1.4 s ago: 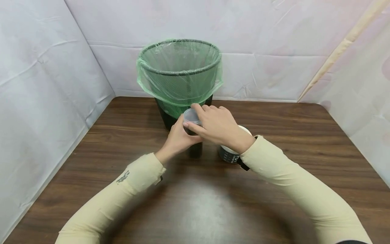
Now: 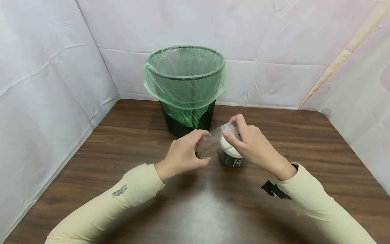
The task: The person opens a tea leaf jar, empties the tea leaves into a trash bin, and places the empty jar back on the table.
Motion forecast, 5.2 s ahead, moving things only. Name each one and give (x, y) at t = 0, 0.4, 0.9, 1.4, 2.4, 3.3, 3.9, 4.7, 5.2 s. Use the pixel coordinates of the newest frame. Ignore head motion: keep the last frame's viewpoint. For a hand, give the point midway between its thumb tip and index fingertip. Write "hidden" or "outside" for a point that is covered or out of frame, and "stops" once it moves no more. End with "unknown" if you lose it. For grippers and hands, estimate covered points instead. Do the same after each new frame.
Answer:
clear plastic tea jar: (211, 142) (212, 149) (210, 155) (206, 154) (210, 149) (208, 150) (211, 153) stops
small translucent jar lid: (229, 131) (232, 144) (231, 152) (226, 151) (230, 146) (228, 146) (233, 150) stops
left hand: (208, 147) (207, 152) (205, 159) (200, 156) (200, 148) (198, 148) (200, 151) stops
right hand: (226, 129) (229, 145) (229, 156) (226, 166) (225, 147) (226, 144) (227, 144) (225, 145) (225, 153)

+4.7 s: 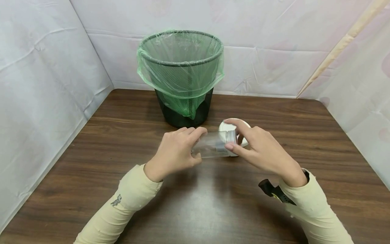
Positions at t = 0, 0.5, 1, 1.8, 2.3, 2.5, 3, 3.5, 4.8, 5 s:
small translucent jar lid: (232, 142) (230, 143) (231, 143) (230, 143) (231, 143) (231, 143) (236, 140) (252, 124) (266, 124) (266, 127)
right hand: (224, 136) (224, 144) (226, 142) (223, 143) (225, 142) (226, 145) (232, 143) (249, 129) (263, 123) (264, 127)

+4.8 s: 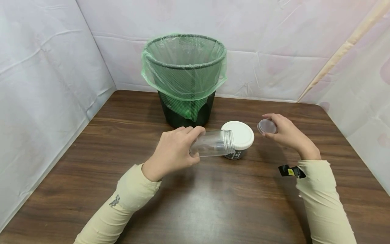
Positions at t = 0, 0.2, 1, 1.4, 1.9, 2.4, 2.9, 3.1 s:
clear plastic tea jar: (207, 144) (207, 144) (207, 144) (208, 144) (207, 143) (197, 131) (188, 105) (188, 96)
small translucent jar lid: (267, 127) (267, 129) (267, 139) stops
left hand: (196, 144) (195, 143) (196, 144) (196, 144) (196, 143) (185, 133) (173, 110) (171, 101)
right hand: (264, 126) (265, 130) (263, 142) (263, 142) (262, 138) (262, 114) (256, 81) (255, 73)

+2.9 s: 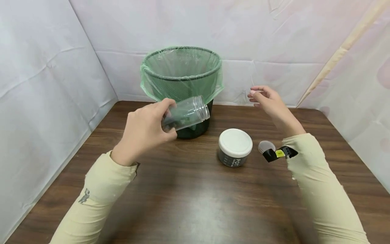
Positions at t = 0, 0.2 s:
clear plastic tea jar: (184, 115) (184, 105)
left hand: (169, 119) (167, 111)
right hand: (251, 89) (250, 81)

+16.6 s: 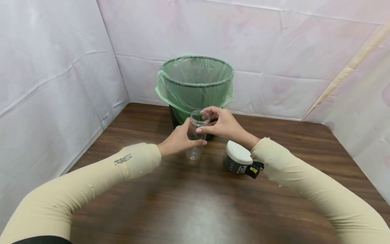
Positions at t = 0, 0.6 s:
right hand: (199, 122) (192, 130)

